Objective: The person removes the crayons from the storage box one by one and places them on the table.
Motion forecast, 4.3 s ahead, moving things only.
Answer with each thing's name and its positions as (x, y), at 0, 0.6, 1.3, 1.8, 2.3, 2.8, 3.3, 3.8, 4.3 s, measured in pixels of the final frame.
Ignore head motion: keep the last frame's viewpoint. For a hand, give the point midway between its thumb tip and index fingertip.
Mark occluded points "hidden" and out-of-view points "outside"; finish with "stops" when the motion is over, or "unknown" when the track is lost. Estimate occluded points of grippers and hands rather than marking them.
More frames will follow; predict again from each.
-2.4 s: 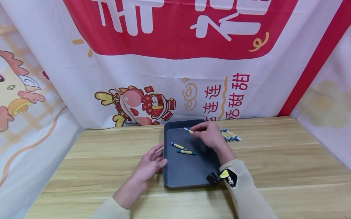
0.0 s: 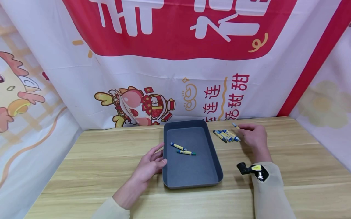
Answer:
pale blue crayon with yellow wrapper: (237, 128) (237, 131) (236, 133) stops
right hand: (235, 127) (235, 130) (234, 131) (233, 131) (233, 131) (232, 129) (231, 122) (223, 120) (213, 121)

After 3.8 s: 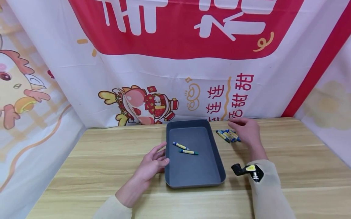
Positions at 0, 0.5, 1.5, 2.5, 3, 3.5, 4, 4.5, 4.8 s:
right hand: (226, 120) (216, 121) (196, 124) (182, 129) (177, 135) (176, 142) stops

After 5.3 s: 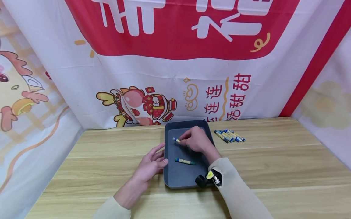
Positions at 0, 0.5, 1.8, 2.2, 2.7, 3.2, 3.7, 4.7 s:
blue crayon with yellow wrapper: (180, 142) (181, 140) (192, 130) (201, 126) (210, 123) (218, 123) (230, 125) (235, 130)
right hand: (177, 141) (178, 139) (190, 129) (198, 125) (207, 122) (215, 122) (225, 123) (232, 129)

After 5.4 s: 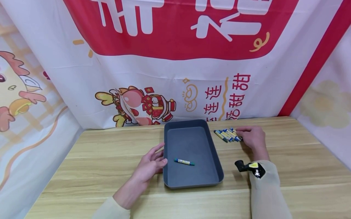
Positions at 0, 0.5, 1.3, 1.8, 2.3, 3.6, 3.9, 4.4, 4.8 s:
right hand: (234, 130) (234, 130) (223, 120) (212, 119) (198, 122) (180, 132) (179, 136) (178, 141) (178, 144)

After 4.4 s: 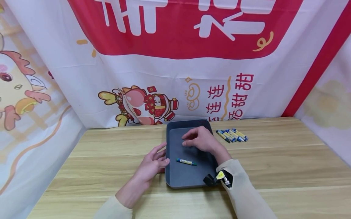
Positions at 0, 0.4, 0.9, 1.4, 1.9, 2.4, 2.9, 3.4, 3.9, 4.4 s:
green crayon with yellow wrapper: (186, 162) (186, 162) (186, 162) (186, 162) (186, 161) (186, 161) (193, 146) (208, 130) (225, 122) (237, 121)
right hand: (180, 140) (180, 143) (181, 152) (181, 157) (181, 161) (180, 160) (189, 145) (204, 129) (220, 120) (234, 119)

